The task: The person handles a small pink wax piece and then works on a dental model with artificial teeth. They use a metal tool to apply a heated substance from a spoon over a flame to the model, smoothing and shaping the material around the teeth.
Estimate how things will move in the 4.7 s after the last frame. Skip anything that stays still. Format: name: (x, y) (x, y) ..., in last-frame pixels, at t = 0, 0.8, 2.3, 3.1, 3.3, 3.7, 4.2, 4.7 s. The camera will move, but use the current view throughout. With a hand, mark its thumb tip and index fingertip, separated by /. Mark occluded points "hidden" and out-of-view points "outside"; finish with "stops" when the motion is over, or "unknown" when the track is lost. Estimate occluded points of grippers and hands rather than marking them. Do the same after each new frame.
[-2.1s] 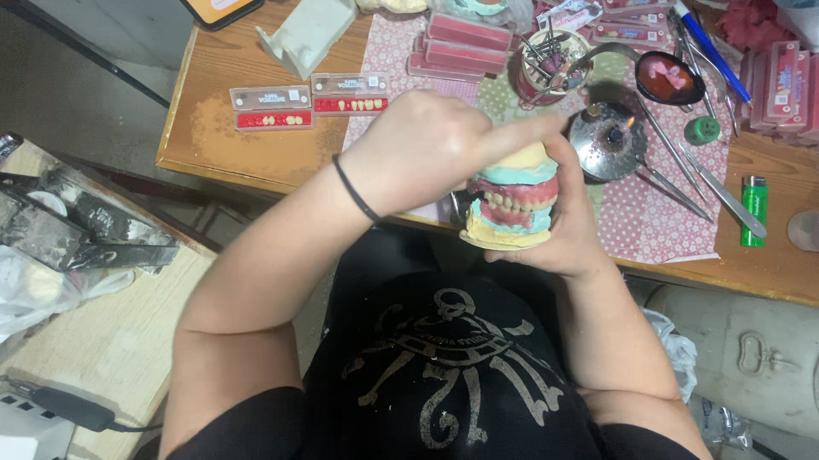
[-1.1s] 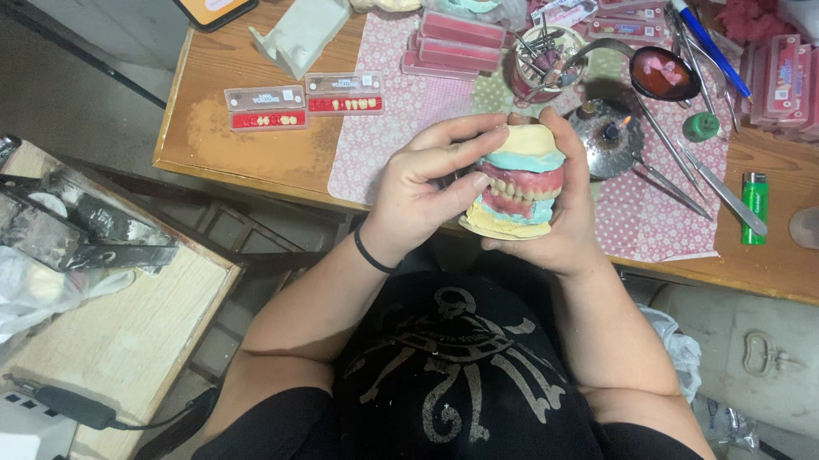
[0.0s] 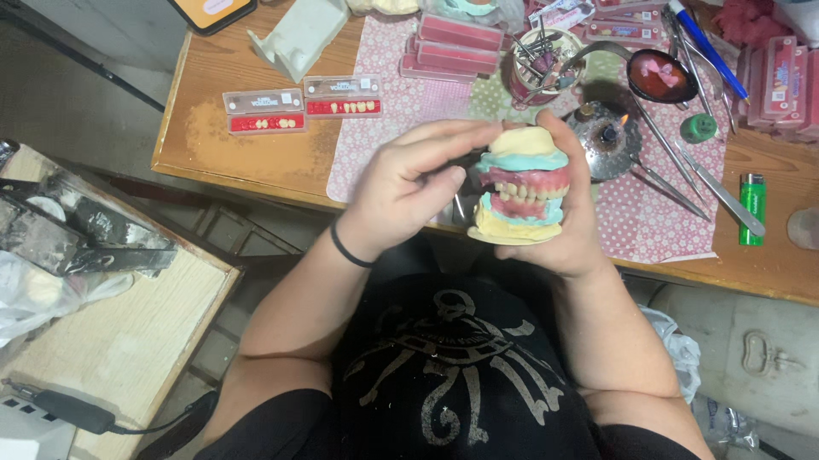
dental model with teeth on metal articulator: (518, 185) (488, 182) (495, 197) (496, 195) (492, 199) stops
left hand: (461, 167)/(493, 131) (455, 155)/(484, 96) (499, 180)/(494, 179) (450, 283)/(488, 133) (454, 283)/(487, 152) (483, 244)/(485, 139) (488, 245)/(494, 158) (468, 222)/(521, 161)
right hand: (508, 261)/(545, 119) (529, 269)/(546, 108) (521, 181)/(549, 135) (521, 183)/(540, 135) (513, 194)/(529, 141) (525, 286)/(523, 144) (484, 260)/(508, 164) (476, 264)/(508, 152)

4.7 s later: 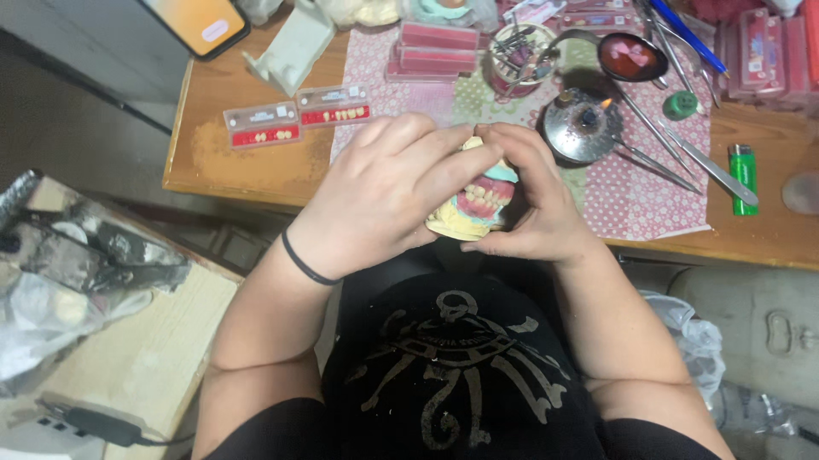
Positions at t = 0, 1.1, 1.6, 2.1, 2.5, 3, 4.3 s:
dental model with teeth on metal articulator: (476, 192) (366, 139) (299, 145) (456, 135) (505, 117) (498, 115) (505, 130)
slim metal wax tool: (660, 167) (660, 167) (660, 167) (651, 170) (682, 163) (675, 149) (630, 149)
left hand: (454, 210)/(492, 146) (427, 181)/(304, 103) (373, 179)/(205, 112) (479, 176)/(416, 93) (520, 155)/(467, 66) (508, 157)/(471, 74) (503, 172)/(485, 87)
right hand: (466, 251)/(486, 142) (469, 197)/(484, 130) (390, 268)/(376, 252) (681, 190)/(667, 187) (682, 161)/(688, 147) (686, 140)/(651, 130) (668, 145)/(642, 144)

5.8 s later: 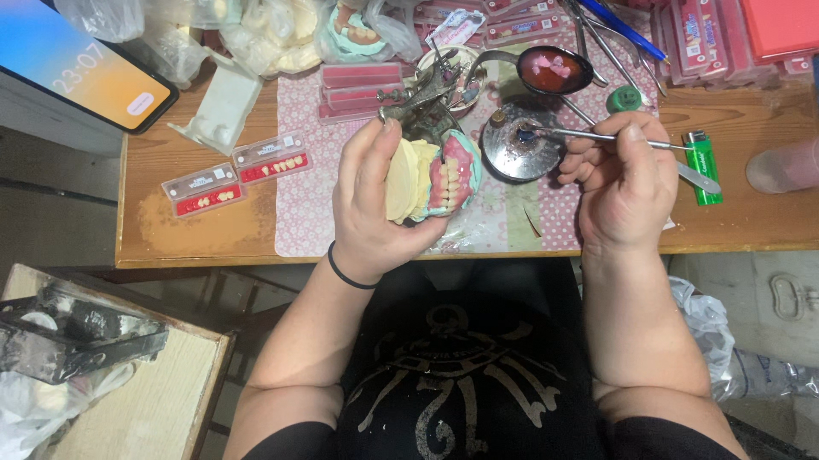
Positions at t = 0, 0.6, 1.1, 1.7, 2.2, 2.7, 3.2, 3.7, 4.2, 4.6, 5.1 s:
slim metal wax tool: (612, 137) (613, 138) (563, 183) (637, 107) (616, 133) (541, 173) (551, 186) (584, 155) (615, 136) stops
right hand: (628, 126)/(607, 128) (629, 128)/(609, 129) (587, 181)/(562, 177) (667, 94)/(629, 95) (651, 126)/(613, 123) (568, 174)/(542, 166) (576, 181)/(550, 182) (614, 153)/(577, 146) (634, 118)/(605, 126) stops

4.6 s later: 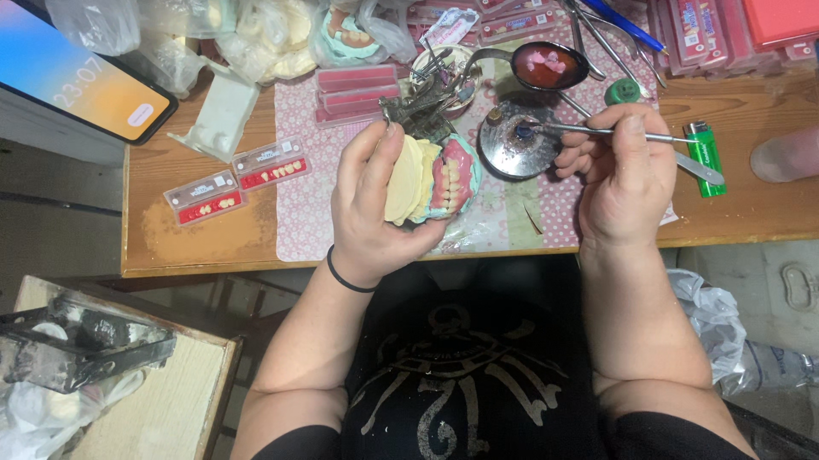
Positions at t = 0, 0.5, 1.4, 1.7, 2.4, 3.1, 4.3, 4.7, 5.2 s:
slim metal wax tool: (612, 133) (613, 134) (551, 174) (554, 176) (557, 167) (641, 98) (555, 172) (560, 168) (561, 176)
left hand: (440, 208)/(394, 133) (442, 207)/(397, 133) (450, 212)/(403, 137) (450, 209)/(403, 137) (448, 210)/(404, 137) (447, 212)/(405, 138) (444, 213)/(410, 145) (447, 214)/(406, 143) (443, 215)/(395, 140)
right hand: (629, 116)/(601, 123) (631, 116)/(604, 124) (570, 171)/(548, 168) (572, 171)/(551, 171) (576, 158)/(554, 162) (661, 82)/(629, 86) (572, 170)/(543, 162) (578, 164)/(546, 159) (582, 173)/(554, 169)

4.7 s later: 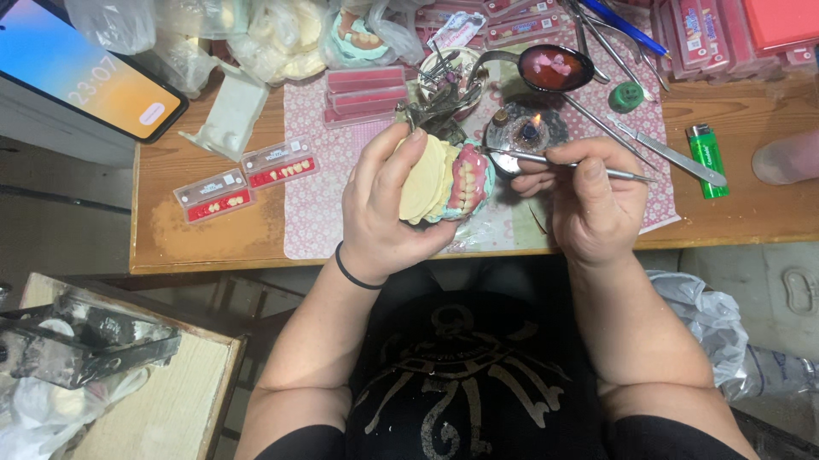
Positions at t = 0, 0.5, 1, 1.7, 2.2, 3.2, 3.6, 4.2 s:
slim metal wax tool: (568, 165) (569, 173) (634, 104) (550, 183) (557, 190) (559, 220) (546, 232) (615, 138)
left hand: (455, 211)/(417, 139) (452, 210)/(406, 136) (450, 207)/(392, 130) stops
right hand: (586, 160)/(553, 156) (590, 169)/(561, 166) (654, 91)/(625, 92) (569, 182)/(543, 177) (571, 188)/(545, 185) (567, 229)/(540, 212) (545, 250)/(529, 219) (631, 123)/(601, 128)

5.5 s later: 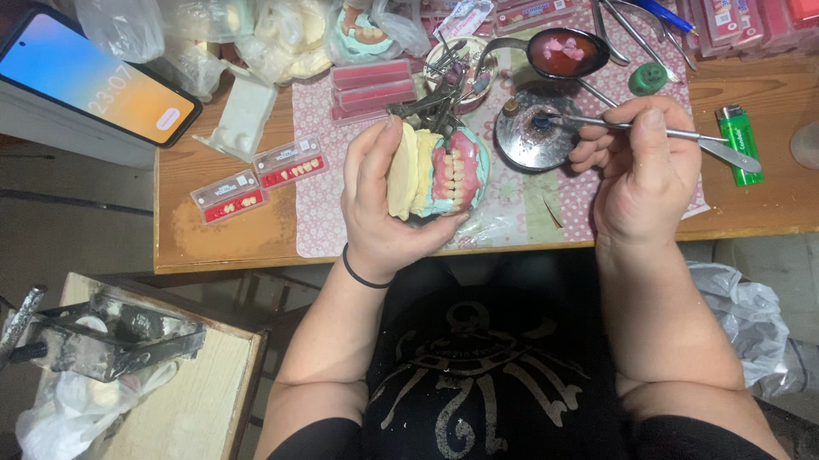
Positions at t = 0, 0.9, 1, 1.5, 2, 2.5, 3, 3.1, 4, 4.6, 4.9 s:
dental model with teeth on metal articulator: (436, 161) (432, 164) (432, 164) (431, 164) (430, 164) (429, 162) (429, 161) (427, 160) (430, 172) (443, 206) (449, 213)
slim metal wax tool: (632, 128) (552, 184) (551, 185) (551, 181) (547, 194) (554, 191) (547, 189) (548, 181) (662, 72) (547, 174) (551, 180)
left hand: (463, 209)/(393, 125) (460, 212)/(394, 127) (460, 215)/(393, 127) (461, 213)/(389, 124) (458, 212)/(388, 124) (461, 212)/(384, 126) (458, 211)/(380, 122) (456, 210)/(378, 119) (451, 228)/(387, 123) (453, 266)/(420, 144) (457, 273)/(433, 151)
right hand: (649, 111)/(620, 116) (566, 183)/(546, 181) (567, 184)/(545, 185) (573, 178)/(548, 179) (568, 194)/(542, 191) (578, 190)/(551, 189) (570, 181)/(543, 183) (572, 178)/(548, 178) (673, 50)/(651, 59) (570, 154)/(544, 170) (572, 156)/(550, 172)

